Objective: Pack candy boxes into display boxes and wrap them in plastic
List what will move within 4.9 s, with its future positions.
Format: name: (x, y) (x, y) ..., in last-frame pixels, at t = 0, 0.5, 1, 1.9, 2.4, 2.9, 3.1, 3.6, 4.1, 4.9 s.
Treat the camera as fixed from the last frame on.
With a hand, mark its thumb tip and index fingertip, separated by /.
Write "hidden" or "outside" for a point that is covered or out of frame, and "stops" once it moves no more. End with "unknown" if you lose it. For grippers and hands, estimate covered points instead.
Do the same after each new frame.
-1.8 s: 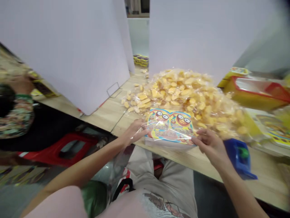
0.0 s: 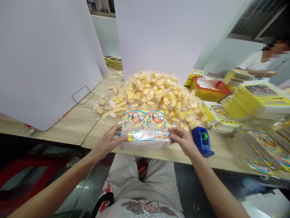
clear plastic wrap: (145, 136) (145, 135) (146, 136) (146, 137) (146, 136) (147, 138) (147, 139) (144, 136) (144, 127) (145, 125)
left hand: (128, 134)/(127, 129) (129, 135)/(126, 132) (127, 134)/(124, 139) (128, 134)/(123, 140) (128, 133)/(123, 139) (127, 136)/(121, 142) (127, 136)/(121, 142) (125, 139)/(125, 123) (129, 122)/(130, 122) (133, 110)/(133, 116)
right hand: (170, 134)/(169, 132) (165, 133)/(169, 136) (166, 134)/(170, 136) (164, 134)/(169, 133) (164, 132)/(170, 132) (164, 136)/(170, 135) (165, 136)/(170, 135) (165, 135)/(165, 132) (161, 123)/(159, 122) (157, 113)/(153, 119)

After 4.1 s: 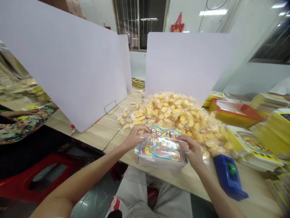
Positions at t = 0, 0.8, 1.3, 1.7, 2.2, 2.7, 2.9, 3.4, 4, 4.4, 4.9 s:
clear plastic wrap: (163, 142) (163, 140) (164, 142) (163, 139) (163, 148) (163, 146) (164, 145) (166, 142) (163, 143) (163, 146) (164, 149)
left hand: (151, 135)/(151, 135) (153, 125)/(152, 130) (152, 126)/(150, 128) unknown
right hand: (180, 141)/(178, 140) (175, 130)/(171, 135) (176, 131)/(174, 134) (183, 132)/(183, 134) (184, 151)/(186, 154) (187, 151)/(188, 157) (187, 151)/(186, 155) (187, 151)/(184, 152) (184, 154)/(188, 162) (186, 152)/(190, 160) (186, 153)/(191, 160)

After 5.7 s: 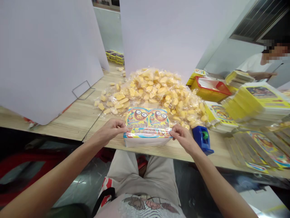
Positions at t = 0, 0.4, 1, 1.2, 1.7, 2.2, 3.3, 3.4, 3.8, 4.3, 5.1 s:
colorful cartoon candy display box: (147, 127) (147, 127) (148, 130) (149, 130) (149, 130) (149, 130) (145, 133) (145, 133) (145, 133) (149, 134) (149, 134)
clear plastic wrap: (148, 131) (147, 132) (150, 132) (150, 132) (149, 132) (149, 131) (143, 120) (144, 118) (144, 122) (143, 140) (132, 176)
left hand: (129, 129)/(123, 133) (129, 132)/(122, 135) (129, 132)/(121, 137) (128, 133)/(120, 137) (126, 133)/(121, 134) (137, 129)/(138, 124) (133, 114)/(132, 112) (133, 109)/(131, 113) (131, 112)/(128, 116) (125, 132)/(127, 137) (100, 158)/(113, 169)

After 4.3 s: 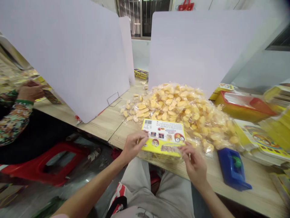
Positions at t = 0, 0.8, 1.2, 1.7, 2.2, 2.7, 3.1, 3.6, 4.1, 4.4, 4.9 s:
clear plastic wrap: (163, 149) (151, 183) outside outside outside outside outside (160, 214) (161, 215) outside outside
left hand: (147, 138)/(148, 142) (125, 157)/(133, 170) outside outside outside outside outside outside outside outside outside
right hand: (184, 151)/(184, 154) (177, 191)/(171, 194) outside outside outside outside outside (188, 211)/(188, 210) unknown

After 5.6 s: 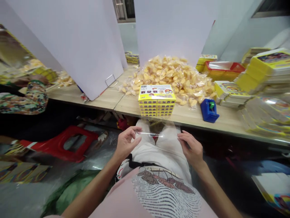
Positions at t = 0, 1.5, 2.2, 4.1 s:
colorful cartoon candy display box: (157, 100) (157, 100) (156, 97) (264, 215)
clear plastic wrap: (159, 130) (155, 93) (155, 92) outside
left hand: (141, 137)/(136, 139) (140, 90)/(138, 92) (140, 90)/(139, 93) outside
right hand: (181, 140)/(178, 140) (171, 90)/(173, 92) (170, 90)/(170, 92) outside

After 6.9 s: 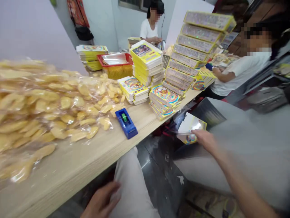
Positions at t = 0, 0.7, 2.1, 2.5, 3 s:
left hand: (121, 194)/(122, 183) outside outside unknown
right hand: (197, 135)/(192, 135) outside outside outside outside

